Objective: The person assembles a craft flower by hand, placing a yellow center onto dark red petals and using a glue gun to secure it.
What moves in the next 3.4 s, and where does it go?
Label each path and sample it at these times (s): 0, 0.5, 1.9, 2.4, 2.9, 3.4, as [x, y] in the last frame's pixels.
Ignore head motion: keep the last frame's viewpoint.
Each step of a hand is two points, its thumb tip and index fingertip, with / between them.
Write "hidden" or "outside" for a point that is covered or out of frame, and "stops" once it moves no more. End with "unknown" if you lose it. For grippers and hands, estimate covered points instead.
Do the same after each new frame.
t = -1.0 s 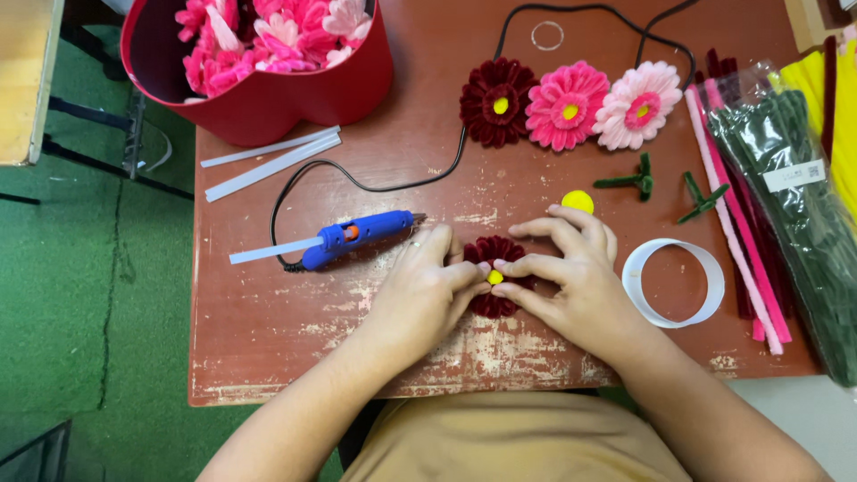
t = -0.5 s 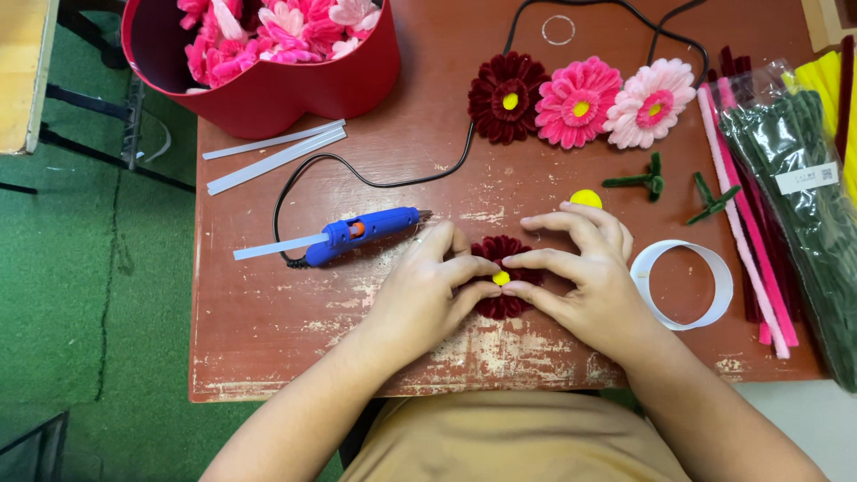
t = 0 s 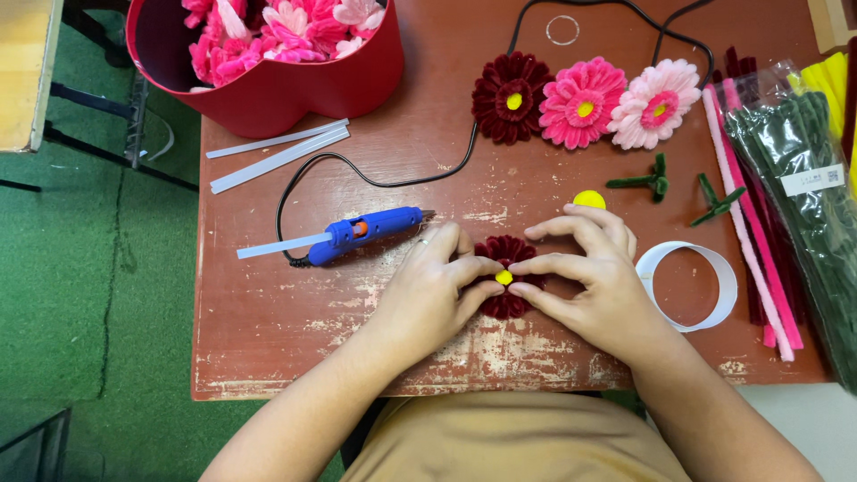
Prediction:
left hand: [502, 293]/[498, 279] [502, 295]/[498, 279] [501, 295]/[498, 283] [510, 299]/[508, 273] [511, 304]/[507, 256] [519, 309]/[500, 256]
right hand: [519, 295]/[517, 279] [521, 293]/[521, 282] [520, 290]/[523, 260] [525, 285]/[532, 248] [520, 294]/[524, 254] [535, 312]/[543, 245]

